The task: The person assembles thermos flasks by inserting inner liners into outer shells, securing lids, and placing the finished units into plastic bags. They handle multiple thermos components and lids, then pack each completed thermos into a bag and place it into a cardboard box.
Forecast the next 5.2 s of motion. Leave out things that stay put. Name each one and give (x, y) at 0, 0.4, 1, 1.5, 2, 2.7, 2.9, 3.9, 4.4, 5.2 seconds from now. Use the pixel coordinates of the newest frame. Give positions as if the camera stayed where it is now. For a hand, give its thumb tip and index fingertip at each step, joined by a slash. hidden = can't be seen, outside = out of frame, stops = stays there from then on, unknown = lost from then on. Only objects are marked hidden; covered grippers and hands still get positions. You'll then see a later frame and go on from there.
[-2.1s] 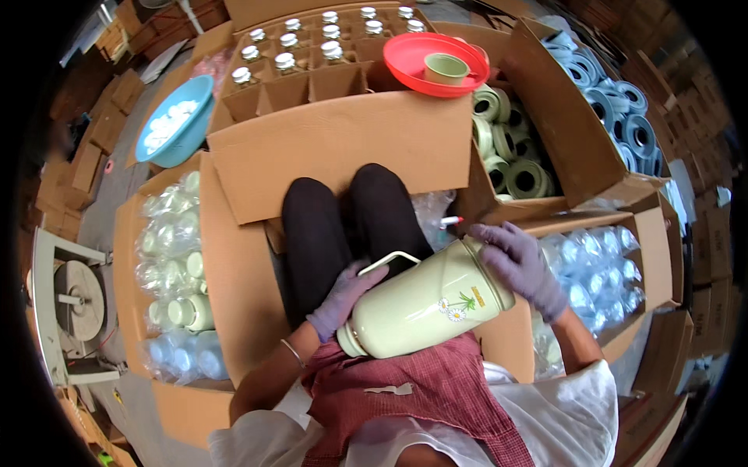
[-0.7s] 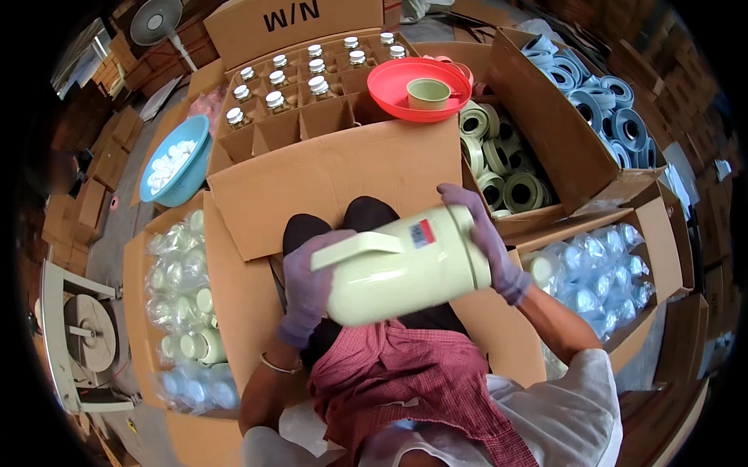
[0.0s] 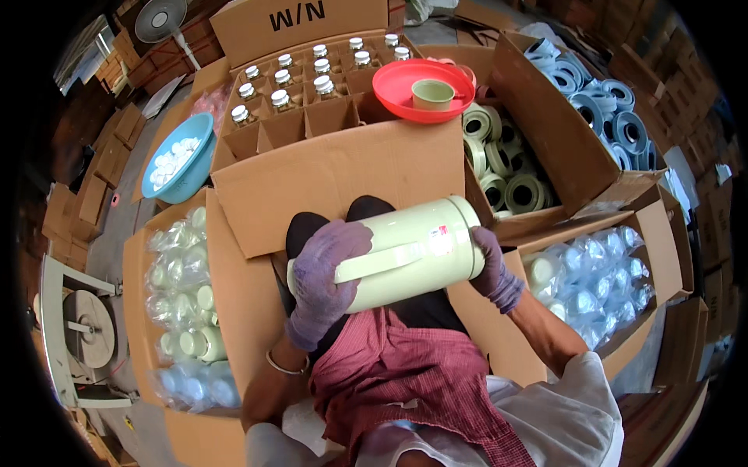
pale green thermos flask: (392, 257) (394, 282) (398, 291) (407, 265) (386, 234) (319, 116) (331, 136) (325, 259) (325, 260) (363, 276)
pale green cup lid: (432, 96) (432, 96) (432, 96) (432, 96) (432, 96) (415, 163) (415, 186) hidden hidden (309, 195)
red two-pronged wrench: hidden hidden hidden hidden hidden (426, 85) (426, 85) (415, 75) (397, 222) (457, 76)
left hand: (350, 252)/(358, 234) (345, 261)/(350, 253) (346, 268)/(350, 263) (356, 263)/(362, 247) (312, 223)/(319, 211) (313, 155)/(337, 133) (329, 184)/(346, 160) (270, 248)/(272, 239) (275, 228)/(289, 232) (356, 246)/(359, 225)
right hand: (469, 224)/(448, 211) (466, 314)/(426, 223) (474, 331)/(412, 236) (472, 220)/(447, 203) (439, 185)/(424, 146) (410, 177)/(403, 111) (418, 162)/(426, 142) (420, 87)/(420, 85) (399, 229)/(387, 222) (461, 78)/(464, 70)

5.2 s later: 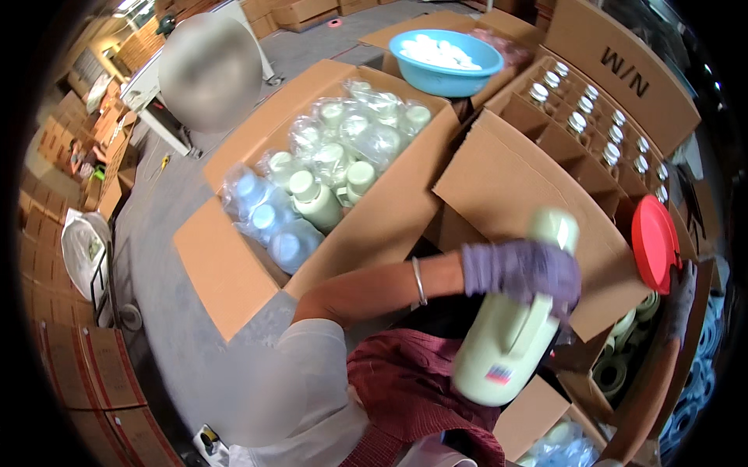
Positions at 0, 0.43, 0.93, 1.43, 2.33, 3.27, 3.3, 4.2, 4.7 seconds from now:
pale green thermos flask: (514, 321) (504, 341) (504, 341) (504, 341) (504, 341) (487, 343) (485, 345) (537, 336) (564, 380)
pale green cup lid: (553, 230) (555, 293) (555, 293) (555, 293) (555, 293) (549, 294) (548, 296) (595, 265) (617, 328)
red two-pronged wrench: (677, 264) (664, 267) (656, 264) stops
clear plastic bag: (374, 142) (374, 142) (483, 114) (605, 190) (598, 239) (453, 306) (451, 307) (509, 308) (557, 379)
left hand: (547, 307)/(567, 300) (340, 173)/(313, 155) (478, 91)/(502, 97) (548, 247)/(559, 200) (559, 244)/(563, 236) (480, 297)/(476, 290) (480, 299)/(478, 290) (500, 309)/(506, 314) (533, 371)/(542, 373)
right hand: (677, 268)/(682, 265) (667, 254)/(671, 245) (512, 153)/(506, 155) (645, 180)/(634, 175) (588, 267)/(613, 247) outside outside (492, 466)/(496, 463) outside

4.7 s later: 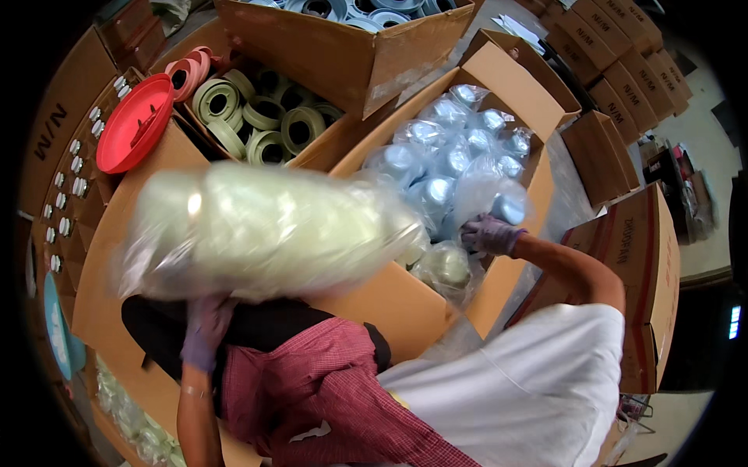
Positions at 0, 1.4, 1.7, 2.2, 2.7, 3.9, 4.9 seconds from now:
light blue thermos shell: (493, 208) (85, 331) (112, 341) (153, 353) (141, 343) (171, 361) (143, 378)
light blue cup lid: (508, 208) (137, 296) (85, 228) (148, 291) hidden hidden hidden
clear plastic bag: (485, 195) (128, 227) (127, 126) (247, 129) (151, 164) (243, 173) (243, 173)
silver glass liner with white stopper: (82, 187) (82, 187) (82, 187) (82, 187) (75, 198) (138, 334) (143, 335)
left hand: (234, 300)/(238, 285) (57, 343)/(68, 333) (103, 339)/(102, 335) (160, 369)/(153, 362) (86, 293)/(93, 277) (146, 352)/(123, 310) (190, 386)/(150, 373)
right hand: (476, 249)/(466, 243) (175, 313)/(141, 339) (103, 189)/(114, 184) (139, 101)/(139, 84) (78, 201)/(70, 180) (218, 251)/(205, 229) (131, 381)/(89, 325)

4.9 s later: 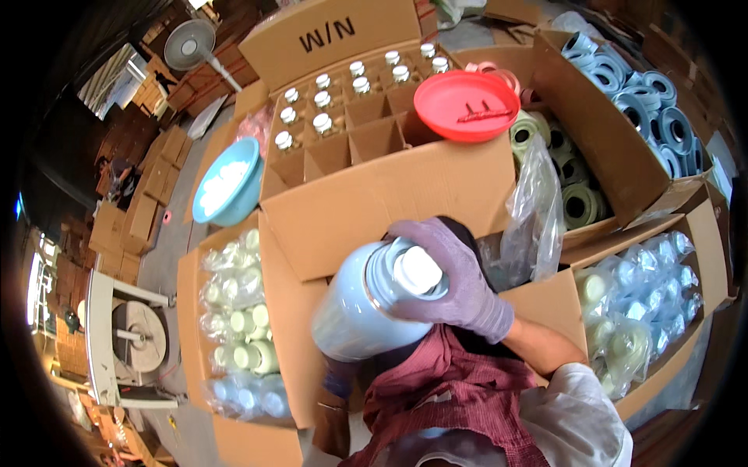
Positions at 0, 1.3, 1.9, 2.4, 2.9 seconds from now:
light blue thermos shell: (368, 304) (425, 328) (432, 312) (426, 323) (426, 323)
silver glass liner with white stopper: (403, 274) hidden hidden (427, 289) (427, 289)
light blue base cap with black center: hidden (634, 110) (601, 89) (402, 185) (366, 181)
left hand: (382, 335)/(355, 298) (426, 311)/(431, 291) (426, 265)/(431, 243) (383, 209)/(400, 175) (353, 201)/(361, 173)
right hand: (395, 309)/(395, 233) (630, 112)/(633, 97) (605, 112)/(609, 80) (434, 204)/(428, 160) (397, 175)/(393, 187)

